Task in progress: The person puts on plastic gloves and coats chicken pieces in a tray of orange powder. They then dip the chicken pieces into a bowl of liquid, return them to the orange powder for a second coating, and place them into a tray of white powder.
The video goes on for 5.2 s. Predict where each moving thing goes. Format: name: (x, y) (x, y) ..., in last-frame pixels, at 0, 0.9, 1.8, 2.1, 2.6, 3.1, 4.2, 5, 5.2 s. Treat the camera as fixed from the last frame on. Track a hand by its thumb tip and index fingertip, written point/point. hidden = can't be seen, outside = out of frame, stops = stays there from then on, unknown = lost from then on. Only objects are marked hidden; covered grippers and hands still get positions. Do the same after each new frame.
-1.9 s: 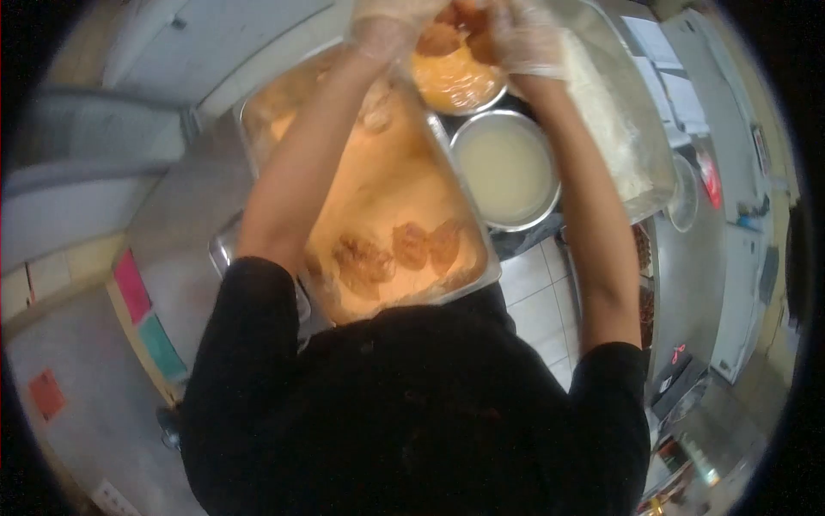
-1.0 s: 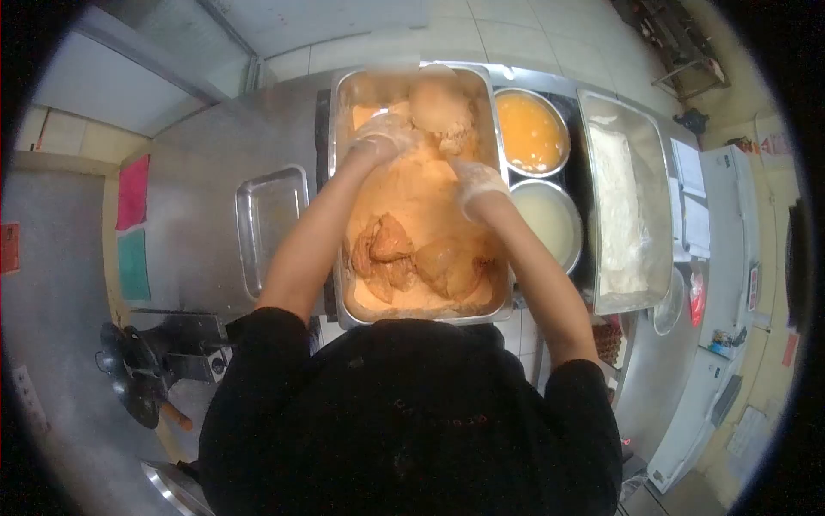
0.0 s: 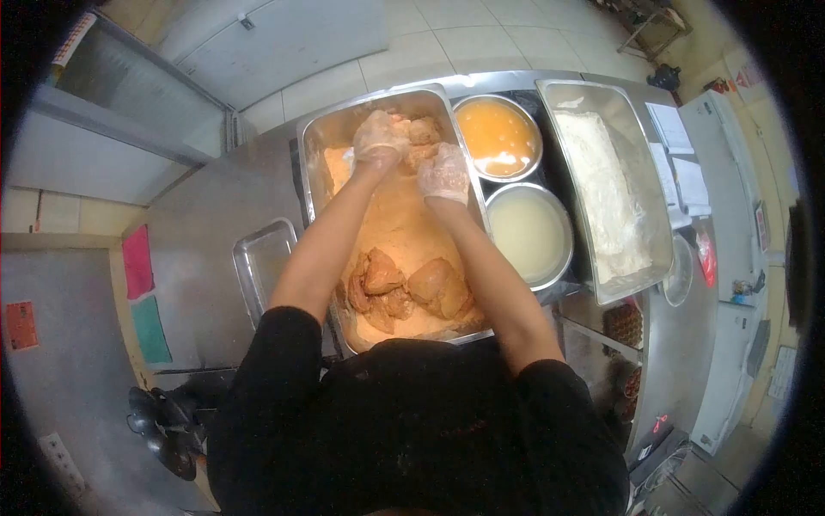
bunch of orange-coated chicken pieces: (397, 130) (383, 145) (403, 185) (394, 197) (380, 214) (377, 208) (371, 222) (385, 223) (386, 219)
bunch of orange-coated chicken pieces: (423, 156) (402, 225) (437, 223) (436, 225) (432, 220) (414, 232) (423, 228) (422, 218) (421, 219)
left hand: (407, 127)/(394, 122) (429, 140)/(422, 132) (408, 200)/(399, 185) (407, 191)/(386, 177) (392, 219)/(387, 180) (332, 164)/(371, 150) (374, 203)/(365, 183) (388, 211)/(369, 198) (389, 208)/(379, 200)
right hand: (427, 155)/(439, 147) (410, 234)/(412, 214) (445, 226)/(445, 222) (442, 227)/(443, 219) (440, 228)/(440, 217) (417, 243)/(414, 221) (445, 243)/(447, 231) (446, 219)/(441, 209) (442, 213)/(438, 200)

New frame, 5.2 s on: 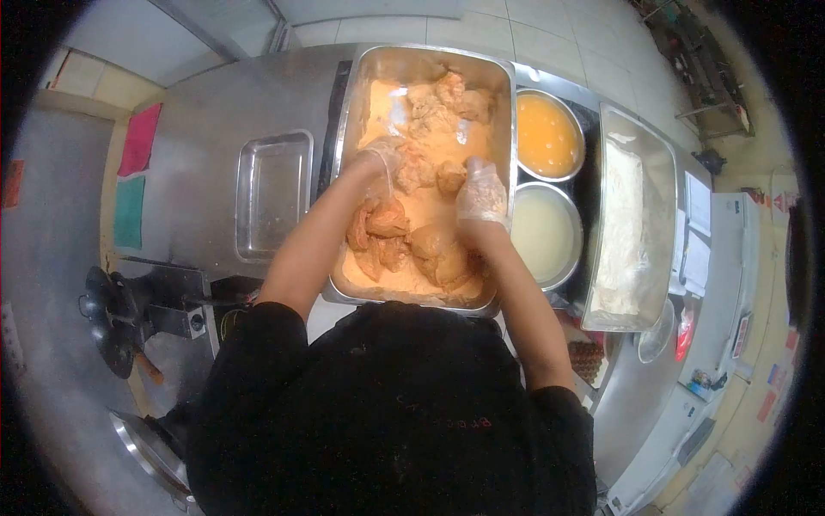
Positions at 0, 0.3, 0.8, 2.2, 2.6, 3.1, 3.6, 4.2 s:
bunch of orange-coated chicken pieces: (411, 168) (412, 168) (417, 144) (432, 94) (408, 102) (390, 127) (374, 134) (377, 153)
bunch of orange-coated chicken pieces: (451, 178) (449, 179) (451, 178) (460, 176) (456, 179) (450, 161) (546, 117) (541, 135)
left hand: (420, 157)/(411, 147) (416, 154)/(406, 148) (431, 127)/(420, 125) (451, 71)/(449, 65) (431, 79)/(423, 75) (409, 85)/(403, 82) (392, 104)/(382, 104) (393, 118)/(380, 120)
right hand: (474, 180)/(473, 167) (468, 201)/(472, 187) (469, 180)/(475, 168) (476, 197)/(469, 175) (479, 201)/(469, 186) (453, 156)/(455, 144) (556, 102)/(556, 99) (550, 131)/(552, 123)

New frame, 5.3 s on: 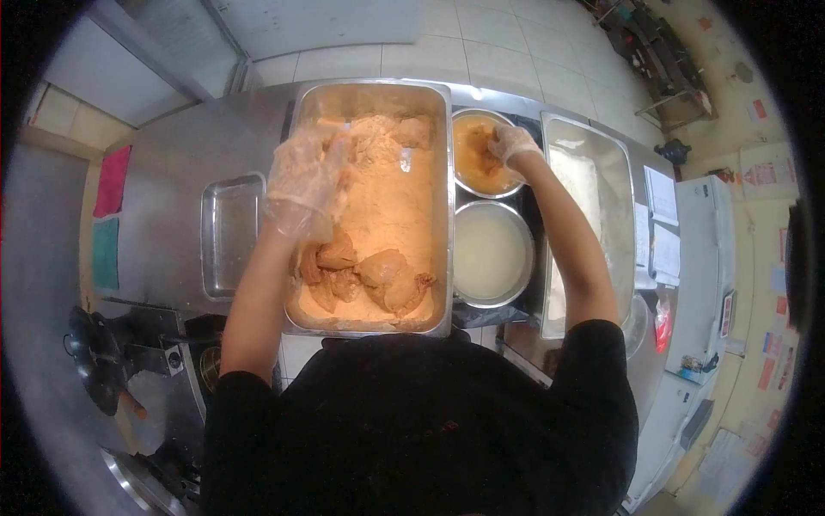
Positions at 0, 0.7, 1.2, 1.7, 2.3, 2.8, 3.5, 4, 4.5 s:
bunch of orange-coated chicken pieces: (331, 174) (499, 139) (483, 150) (475, 150) (488, 136) (495, 137) (507, 119) stops
bunch of orange-coated chicken pieces: (485, 150) (490, 142) (486, 139) (481, 144) (484, 144) (487, 134) (498, 122) stops
left hand: (346, 135)/(334, 130) (520, 116)/(510, 117) (496, 133)/(486, 126) (485, 136)/(475, 133) (499, 125)/(491, 124) (491, 142)/(495, 129) (502, 127)/(514, 108) (528, 95)/(523, 94) (507, 116)/(517, 102)
right hand: (490, 139)/(497, 135) (529, 132)/(532, 133) (530, 140)/(530, 136) (531, 145)/(527, 136) (520, 132)/(522, 132) (517, 132)/(525, 134) (537, 110)/(541, 122) (541, 118)/(545, 124) (538, 122)/(539, 117)

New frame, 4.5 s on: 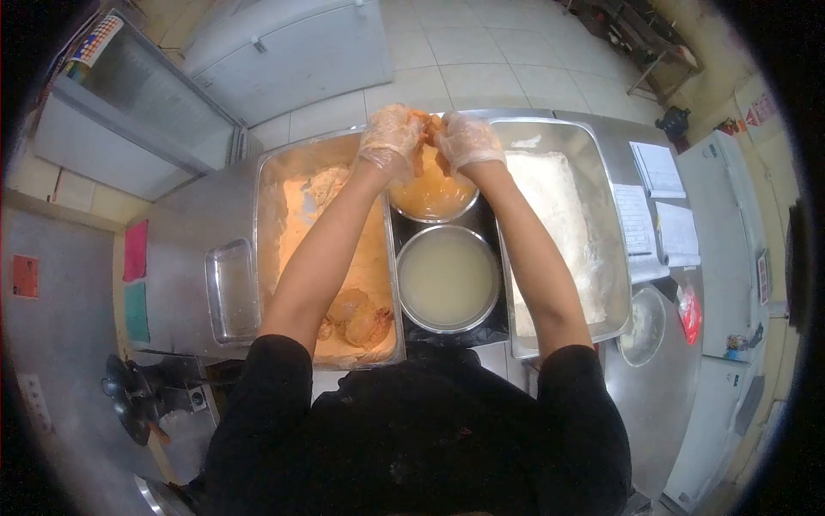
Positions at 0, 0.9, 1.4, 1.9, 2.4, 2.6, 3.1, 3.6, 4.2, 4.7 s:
bunch of orange-coated chicken pieces: (414, 139) (412, 144) (403, 152) (283, 304) stops
bunch of orange-coated chicken pieces: (440, 142) (442, 152) (452, 144) (356, 273) (354, 258) stops
bunch of orange-coated chicken pieces: (330, 186) (330, 186) (330, 186) (330, 186) (330, 186) (330, 186) (316, 188) (323, 195) (307, 231) (306, 242)
bunch of orange-coated chicken pieces: (360, 177) (360, 177) (360, 177) (360, 177) (360, 177) (360, 177) (350, 180) (343, 189) (345, 212) (345, 216)
left hand: (413, 141)/(418, 123) (420, 153)/(419, 136) (410, 124)/(410, 124) (285, 279)/(289, 264) (276, 276)/(278, 264) (308, 216)/(303, 216) (313, 188)/(308, 183) (325, 189)/(319, 181) (308, 217)/(312, 213) (304, 226)/(302, 221)
right hand: (441, 135)/(446, 129) (430, 135)/(449, 132) (426, 133)/(440, 130) (310, 278)/(323, 266) (293, 312)/(287, 291) (350, 225)/(338, 203) (349, 196)/(359, 167) (347, 204)/(347, 181) (349, 217)/(356, 206) (340, 205)/(347, 200)

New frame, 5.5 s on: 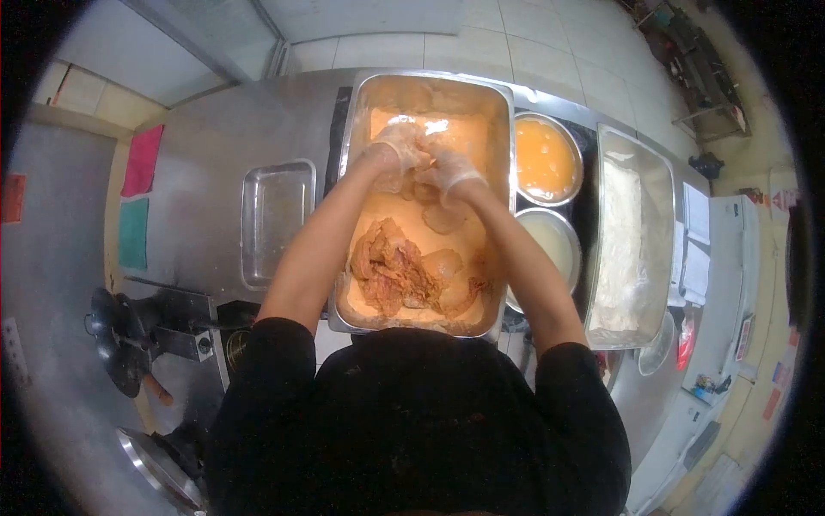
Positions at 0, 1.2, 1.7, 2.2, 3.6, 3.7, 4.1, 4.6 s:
bunch of orange-coated chicken pieces: (401, 157) (417, 164) (394, 150) (384, 154) (384, 166) (403, 156) (538, 116) (536, 160)
bunch of orange-coated chicken pieces: (431, 178) (470, 151) (454, 141) (536, 130) (537, 161) (542, 156) (560, 152) (578, 159)
left hand: (425, 162)/(423, 151) (429, 142)/(423, 139) (404, 152)/(403, 135) (401, 135)/(397, 128) (395, 154)/(388, 141) (414, 137)/(404, 123) (553, 105)/(543, 96) (547, 152)/(541, 142)
right hand: (419, 170)/(419, 156) (480, 141)/(487, 136) (458, 148)/(466, 143) (544, 110)/(553, 95) (541, 142)/(543, 139) (549, 133)/(552, 131) (568, 131)/(571, 130) (587, 135)/(585, 135)

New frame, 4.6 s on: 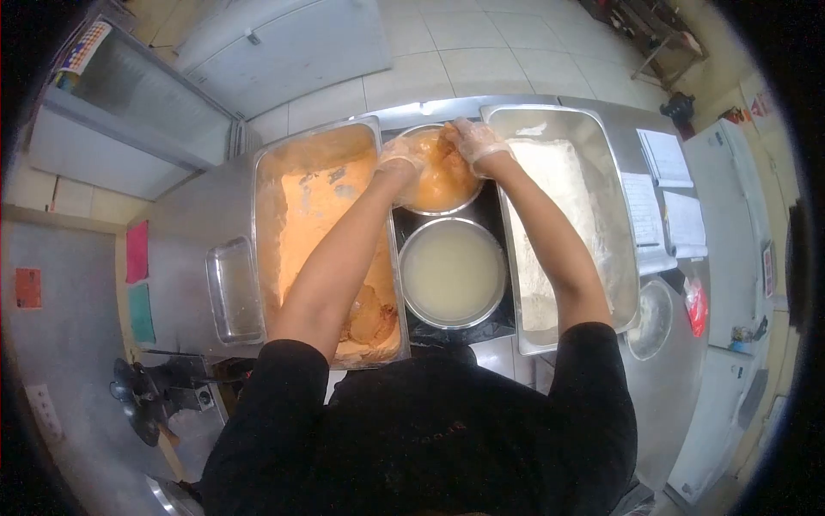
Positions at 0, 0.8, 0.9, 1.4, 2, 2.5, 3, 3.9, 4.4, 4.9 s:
bunch of orange-coated chicken pieces: (412, 174) (412, 176) (416, 168) (408, 160) (403, 155) (410, 170) (410, 173) (399, 150) (400, 165) (402, 165)
bunch of orange-coated chicken pieces: (454, 155) (447, 154) (444, 154) (442, 146) (441, 145) (443, 162) (437, 168) (437, 140) (436, 154) (436, 158)
left hand: (421, 162)/(416, 154) (422, 150)/(416, 145) (433, 151)/(424, 144) (421, 144)/(414, 141) (415, 137)/(408, 137) (418, 159)/(412, 154) (416, 159)/(410, 153) (409, 133)/(403, 130) (409, 142)/(406, 141) (413, 147)/(408, 146)
right hand: (448, 127)/(456, 128) (439, 139)/(444, 140) (438, 138)/(443, 138) (434, 122)/(438, 117) (431, 117)/(436, 116) (434, 143)/(438, 135) (430, 154)/(428, 140) (425, 116)/(432, 115) (422, 128)/(431, 123) (426, 129)/(433, 125)

